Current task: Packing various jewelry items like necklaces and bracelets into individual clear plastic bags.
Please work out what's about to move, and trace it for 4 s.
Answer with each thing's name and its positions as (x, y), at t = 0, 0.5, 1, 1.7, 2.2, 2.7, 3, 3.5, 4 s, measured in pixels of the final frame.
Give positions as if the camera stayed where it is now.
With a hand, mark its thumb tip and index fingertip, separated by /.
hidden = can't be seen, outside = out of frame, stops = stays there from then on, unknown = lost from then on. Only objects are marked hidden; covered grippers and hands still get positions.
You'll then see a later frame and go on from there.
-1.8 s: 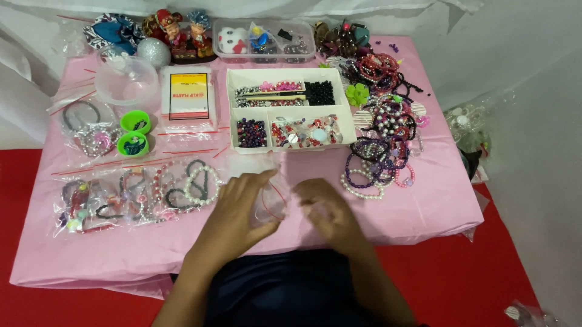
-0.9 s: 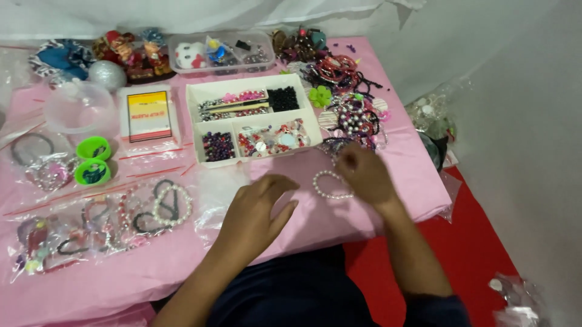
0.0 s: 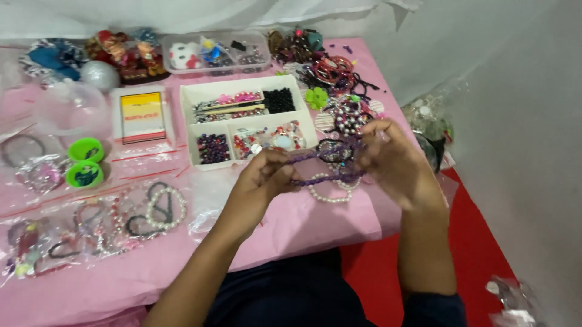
purple bead bracelet: (323, 168) (268, 196) (279, 176) (278, 193) (262, 205) (247, 135) (245, 154) (244, 195) (240, 181)
clear zip bag with red seal: (216, 200) (216, 200) (223, 217) (215, 223) (234, 230) (217, 182) (218, 186) (221, 205) (217, 194)
left hand: (288, 167)/(290, 161) (250, 201)/(245, 194) (259, 234)/(240, 189) (268, 221)/(245, 194) (259, 216)/(248, 178) (233, 160)/(236, 153) (235, 164)/(242, 159) (248, 187)/(253, 180) (241, 182)/(240, 170)
right hand: (387, 139)/(363, 130) (299, 189)/(287, 182) (308, 164)/(297, 161) (308, 178)/(296, 177) (282, 183)/(277, 182) (265, 130)/(261, 110) (268, 136)/(259, 130) (256, 165)/(247, 163) (260, 144)/(254, 134)

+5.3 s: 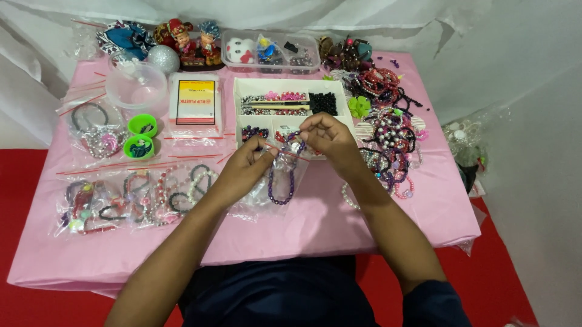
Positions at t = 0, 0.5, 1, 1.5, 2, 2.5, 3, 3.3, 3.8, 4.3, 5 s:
purple bead bracelet: (284, 173) (276, 179) (272, 179) (275, 172) (289, 143) (289, 150) (278, 170) (279, 167) (280, 169) (279, 169) (279, 187)
clear zip bag with red seal: (277, 176) (275, 178) (272, 175) (274, 169) (287, 145) (289, 148) (277, 164) (278, 163) (279, 164) (279, 165) (279, 183)
left hand: (274, 154)/(274, 154) (267, 147)/(268, 149) (268, 142)/(267, 143) (274, 147)/(278, 139) (270, 146)/(268, 132) (273, 151)/(273, 141) (269, 147)/(269, 139) (260, 138)/(261, 133) (260, 138)/(260, 136) (260, 138)/(260, 135) (283, 156)/(280, 153)
right hand: (302, 136)/(301, 127) (293, 143)/(287, 142) (288, 152)/(284, 151) (288, 150)/(287, 158) (307, 125)/(303, 118) (309, 125)/(306, 122) (295, 141)/(293, 131) (298, 142)/(295, 142) (299, 142)/(297, 143) (298, 142)/(296, 145) (280, 159)/(281, 159)

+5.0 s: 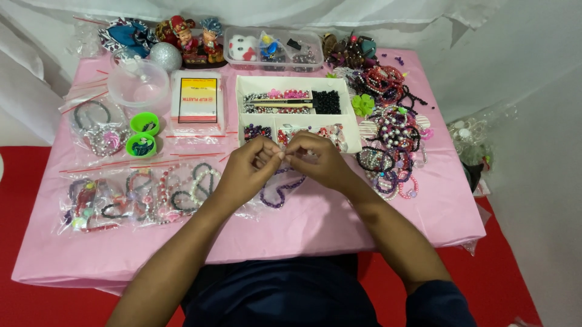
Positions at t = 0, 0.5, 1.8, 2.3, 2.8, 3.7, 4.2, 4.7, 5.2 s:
purple bead bracelet: (281, 187) (282, 189) (279, 187) (277, 176) (274, 172) (271, 167) (274, 161) (273, 162) (287, 169)
clear zip bag with red seal: (281, 183) (282, 184) (279, 183) (277, 173) (274, 168) (271, 162) (274, 157) (273, 158) (287, 166)
left hand: (285, 155)/(282, 152) (286, 158)/(284, 154) (284, 156)/(282, 153) (269, 147)/(269, 145) (261, 140)/(263, 142) (250, 135)/(254, 136) (251, 132)/(255, 132) (253, 133)/(254, 130) (278, 149)/(277, 143)
right hand: (282, 159)/(283, 159) (284, 160)/(285, 162) (284, 158)/(284, 162) (292, 155)/(290, 159) (296, 150)/(295, 155) (300, 145)/(299, 149) (302, 140)/(298, 143) (302, 140)/(300, 145) (293, 143)/(291, 147)

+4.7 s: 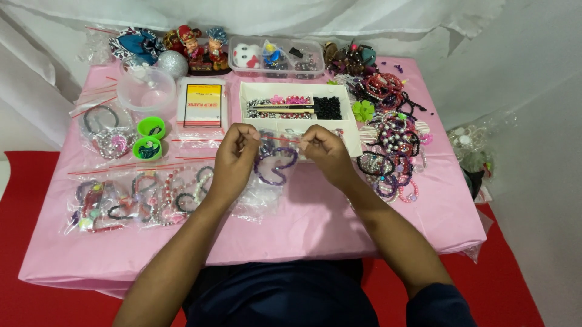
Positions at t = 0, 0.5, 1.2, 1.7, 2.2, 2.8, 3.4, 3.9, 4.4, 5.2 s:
purple bead bracelet: (275, 164) (289, 171) (294, 166) (212, 170) (172, 179) (173, 190) (201, 196) stops
clear zip bag with red seal: (275, 161) (289, 169) (290, 162) (205, 171) (162, 175) (166, 185) (200, 192) stops
stack of clear plastic bags: (257, 197) (257, 197) (257, 197) (257, 197) (252, 193) (265, 186) stops
left hand: (255, 137)/(257, 134) (280, 152)/(279, 147) (290, 166)/(287, 153) (199, 177)/(196, 161) (150, 191)/(138, 179) (158, 198)/(145, 187) (198, 190)/(185, 174) (241, 202)/(241, 188) (272, 222)/(270, 204) (271, 224)/(274, 207)
right hand: (303, 144)/(301, 149) (295, 147)/(293, 150) (308, 137)/(304, 136) (324, 123)/(312, 127) (250, 223)/(248, 188) (285, 191)/(281, 190) (275, 217)/(281, 189) (286, 209)/(285, 189) (281, 202)/(275, 197) (272, 176)/(274, 179)

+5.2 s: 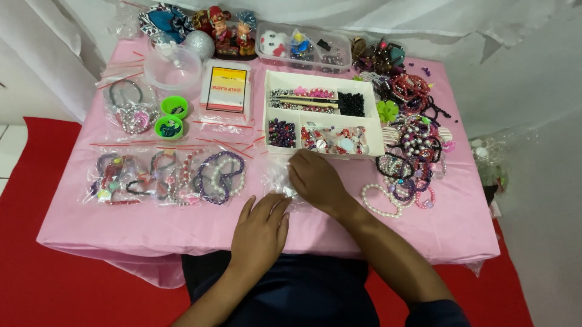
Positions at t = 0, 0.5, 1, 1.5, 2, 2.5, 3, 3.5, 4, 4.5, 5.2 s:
clear zip bag with red seal: (285, 175) (291, 178) (335, 193) (316, 217) (316, 222) (299, 226) (297, 221) (314, 221) (305, 225) (292, 222) (294, 220)
left hand: (285, 215)/(290, 199) (285, 216)/(290, 201) (284, 216)/(289, 200) (319, 257)/(290, 191) (302, 234)/(303, 236) (317, 242)/(305, 248) (303, 237)/(297, 243) (322, 259)/(309, 253) (292, 238)/(294, 236) (276, 222)/(269, 230) (262, 217)/(255, 222)
right hand: (290, 167)/(291, 170) (307, 159)/(304, 157) (345, 178)/(348, 177) (337, 198)/(341, 198) (336, 207)/(340, 205) (312, 240)/(310, 233) (308, 230)/(309, 237) (321, 220)/(321, 211) (334, 220)/(335, 206) (334, 225)/(321, 214) (328, 226)/(321, 202)

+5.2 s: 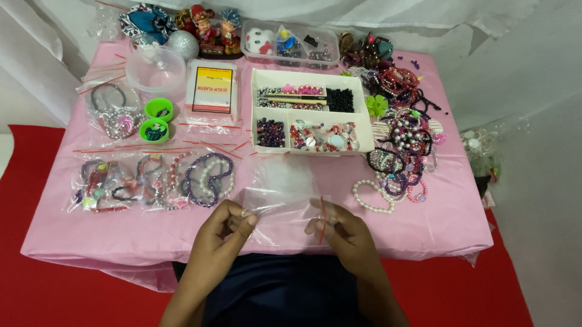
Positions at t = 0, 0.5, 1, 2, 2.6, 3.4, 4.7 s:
clear zip bag with red seal: (286, 221) (281, 215) (283, 225) (280, 223) (283, 222) (268, 206) (270, 199)
white pearl bracelet: (374, 196) (374, 196) (374, 196) (370, 197) (362, 189) (331, 207) (313, 205)
left hand: (253, 219)/(246, 225) (260, 226)/(228, 190) (306, 247)/(300, 207) (300, 244)/(290, 196) (300, 245)/(293, 207) (321, 214)/(324, 206) (294, 207)/(299, 200)
right hand: (321, 225)/(313, 202) (309, 230)/(309, 198) (323, 236)/(296, 230) (366, 202)/(370, 204) (379, 186)/(382, 182) (355, 185)/(345, 181) (327, 200)/(315, 194)

